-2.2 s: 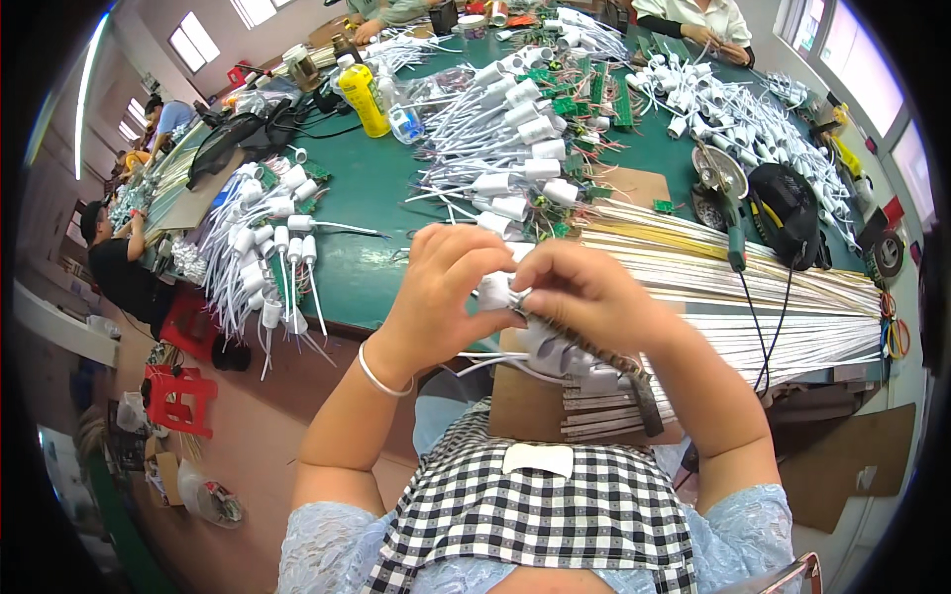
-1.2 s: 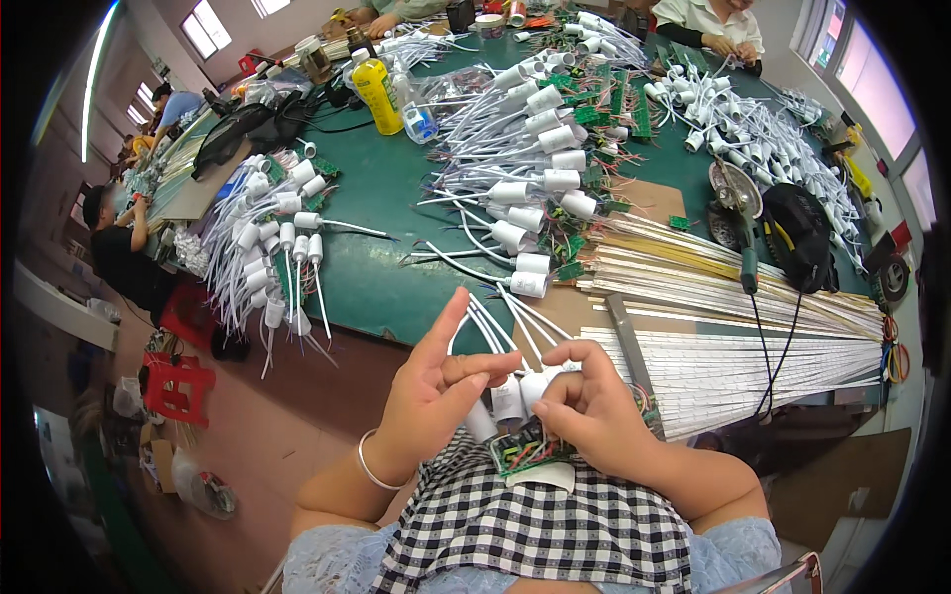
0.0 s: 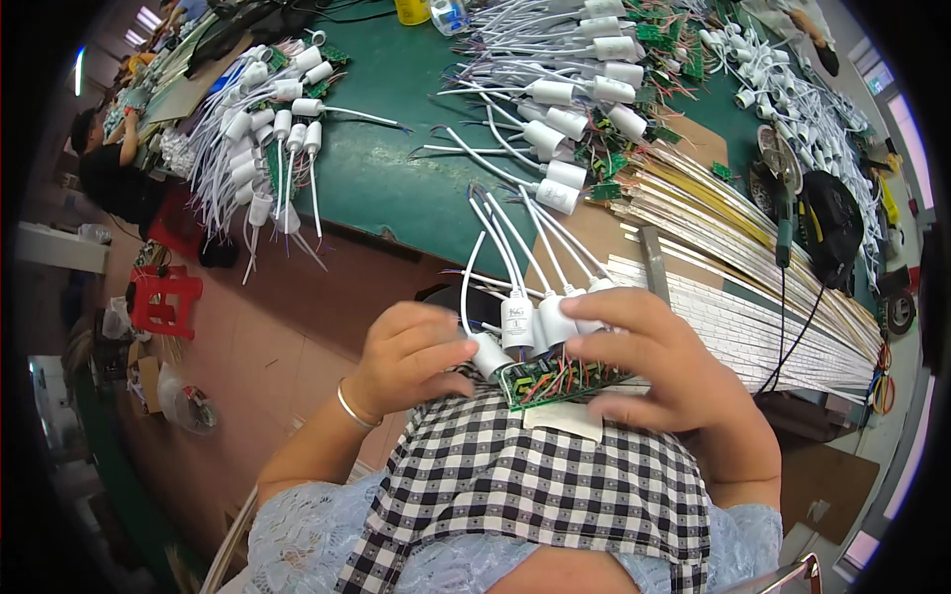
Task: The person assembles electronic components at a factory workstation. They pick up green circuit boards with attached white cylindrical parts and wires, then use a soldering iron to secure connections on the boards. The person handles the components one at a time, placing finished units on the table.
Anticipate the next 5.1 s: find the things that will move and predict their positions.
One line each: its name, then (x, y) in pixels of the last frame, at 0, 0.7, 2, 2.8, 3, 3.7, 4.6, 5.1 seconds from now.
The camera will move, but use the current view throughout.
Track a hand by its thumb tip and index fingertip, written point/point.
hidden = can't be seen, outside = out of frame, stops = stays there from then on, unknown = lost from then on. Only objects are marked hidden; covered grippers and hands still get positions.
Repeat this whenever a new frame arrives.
green circuit board strip with white sockets: (557, 364) (527, 356) (554, 367) (579, 344) (554, 367) (554, 349) (624, 298) (559, 331)
left hand: (474, 384)/(473, 350) (519, 348)/(528, 304) (529, 343)/(531, 342) (533, 340)/(547, 336) (529, 342)/(547, 340) (539, 333)/(553, 321) (574, 276)/(582, 255) (503, 297)/(523, 294)
right hand: (595, 404)/(571, 342) (545, 351)/(538, 339) (581, 371)/(561, 331) (652, 469)/(649, 447) (597, 423)/(571, 349) (594, 353)/(591, 340) (609, 243)/(622, 208) (624, 324)/(563, 299)

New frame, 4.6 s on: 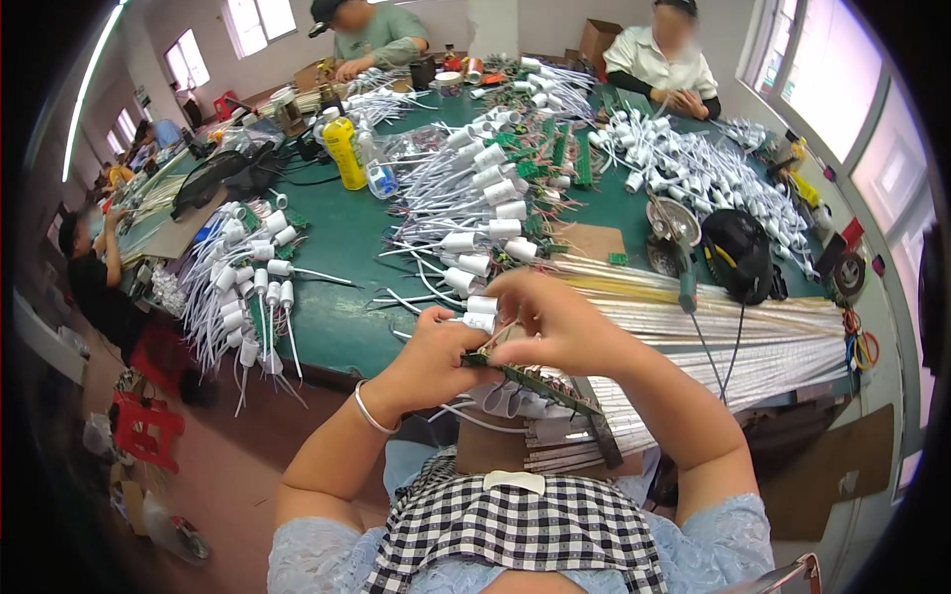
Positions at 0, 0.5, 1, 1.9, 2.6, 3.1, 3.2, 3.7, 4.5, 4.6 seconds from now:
green circuit board strip with white sockets: (528, 386) (481, 420) (478, 409) (499, 412) (490, 421) (492, 423) (490, 423) (496, 408) (489, 426) (488, 425)
left hand: (491, 381)/(495, 365) (438, 405)/(450, 399) (453, 398)/(472, 380) (460, 394)/(471, 381) (448, 392)/(459, 379) (450, 395)/(464, 385) (449, 394)/(464, 384) (462, 382)/(471, 362) (447, 399)/(453, 388) (446, 391)/(450, 383)
right hand: (494, 349)/(503, 323) (521, 402)/(482, 398) (513, 437)/(507, 420) (597, 388)/(577, 381) (539, 461)/(540, 449) (549, 442)/(540, 435) (542, 447)/(535, 441) (559, 466)/(558, 419) (565, 494)/(536, 443) (562, 491)/(534, 445)

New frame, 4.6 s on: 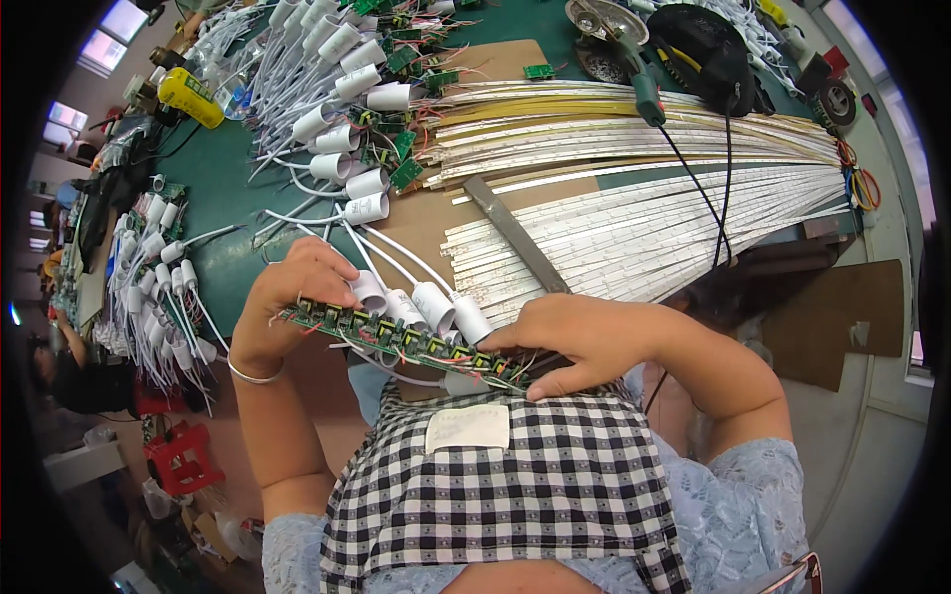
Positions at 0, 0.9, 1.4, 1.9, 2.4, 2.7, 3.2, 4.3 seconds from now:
green circuit board strip with white sockets: (412, 342) (428, 331) (429, 308) (435, 284) (423, 187) (438, 149) (331, 159) (377, 201)
left hand: (344, 317)/(345, 305) (359, 313)/(360, 290) (368, 289)/(373, 262) (370, 252)/(371, 235) (345, 180)/(356, 158) (381, 143)/(381, 128) (327, 142)/(330, 121) (355, 154)/(367, 140)
right hand: (534, 403)/(486, 344) (586, 379)/(581, 371) (528, 328)/(535, 309) (577, 185)/(571, 181) (500, 161)/(500, 135) (491, 128)/(505, 120) (505, 120)/(541, 67) (357, 188)/(362, 169)

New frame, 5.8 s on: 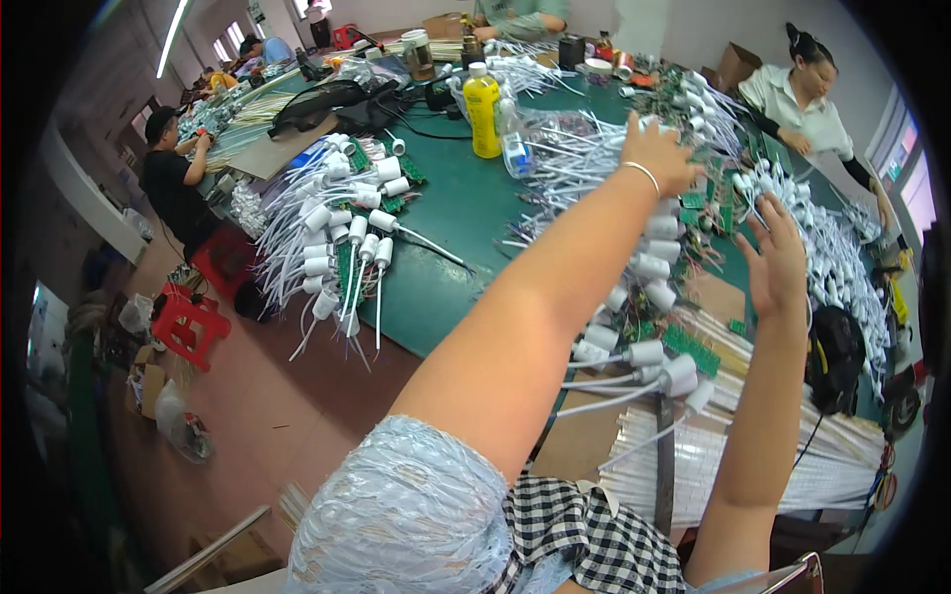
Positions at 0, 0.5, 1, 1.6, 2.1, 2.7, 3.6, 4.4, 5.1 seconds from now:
short green circuit board with white sockets: (684, 359) (684, 359) (716, 376) (672, 372) (655, 390) (652, 414) (638, 413) (664, 204) (660, 185)
left hand: (695, 166)/(688, 146) (677, 332)/(661, 320) (696, 363)/(705, 325) (674, 357)/(683, 344) (651, 375)/(664, 360) (660, 396)/(678, 382) (659, 374)/(671, 365) (717, 165)/(700, 133) (641, 113)/(669, 117)
right hand: (761, 207)/(755, 198) (717, 362)/(717, 370) (736, 383)/(741, 368) (687, 358)/(684, 343) (663, 384)/(663, 363) (648, 408)/(647, 381) (628, 400)/(629, 387) (676, 168)/(682, 183) (649, 231)/(663, 191)

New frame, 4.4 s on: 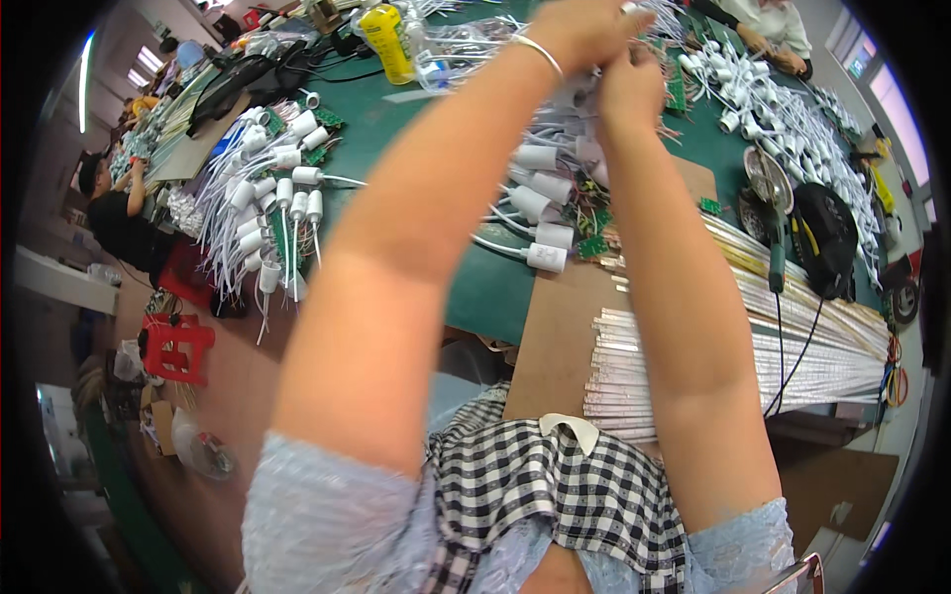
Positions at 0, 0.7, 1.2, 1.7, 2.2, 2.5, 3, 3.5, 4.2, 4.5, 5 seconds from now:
short green circuit board with white sockets: (594, 82) (590, 63) (581, 92) stops
left hand: (646, 31)/(621, 4) outside (289, 99)/(284, 90) (297, 126)/(292, 107) (311, 126)/(307, 105) (275, 107)/(268, 99) (263, 178)/(266, 158) (248, 150)/(241, 150) (297, 269)/(283, 248) (263, 242)/(257, 226) (272, 199)/(260, 193)
right hand: (601, 43)/(613, 60) (585, 115)/(591, 69) (599, 124)/(604, 75) (525, 354)/(503, 323) (520, 353)/(501, 323) (521, 352)/(500, 319) (519, 347)/(500, 313) stops

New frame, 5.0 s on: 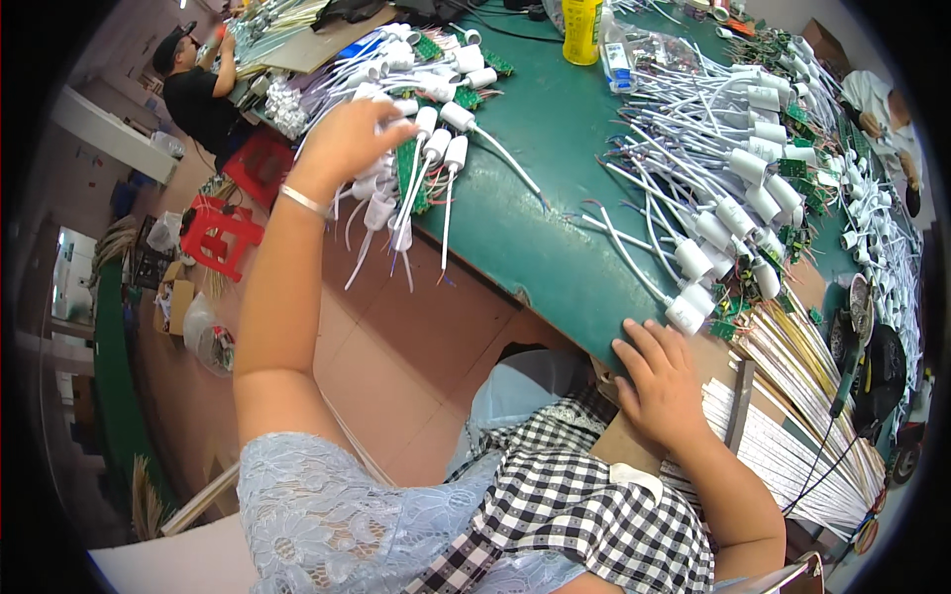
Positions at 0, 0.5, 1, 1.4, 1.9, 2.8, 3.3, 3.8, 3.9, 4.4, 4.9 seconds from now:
green circuit board strip with white sockets: (398, 48) (413, 39) outside (689, 328) (680, 379) (679, 409) (745, 395) (722, 389) (716, 403) (696, 358) (690, 338)
left hand: (408, 128)/(392, 115) (415, 48)/(411, 46) outside (630, 346)/(645, 325) (658, 277)/(671, 198) (601, 338)/(638, 248) (708, 362)/(719, 341) (711, 380)/(721, 329) (689, 413)/(713, 361) (696, 341)/(713, 307) (687, 303)/(698, 290)
right hand: (624, 382)/(623, 344) (622, 388)/(622, 353) (616, 359)/(618, 330) (734, 274)/(675, 255) (693, 399)/(681, 326) (686, 430)/(686, 366) (735, 376)/(746, 361) (702, 385)/(720, 309) (673, 426)/(695, 330) (681, 342)/(691, 312) (671, 310)/(679, 293)

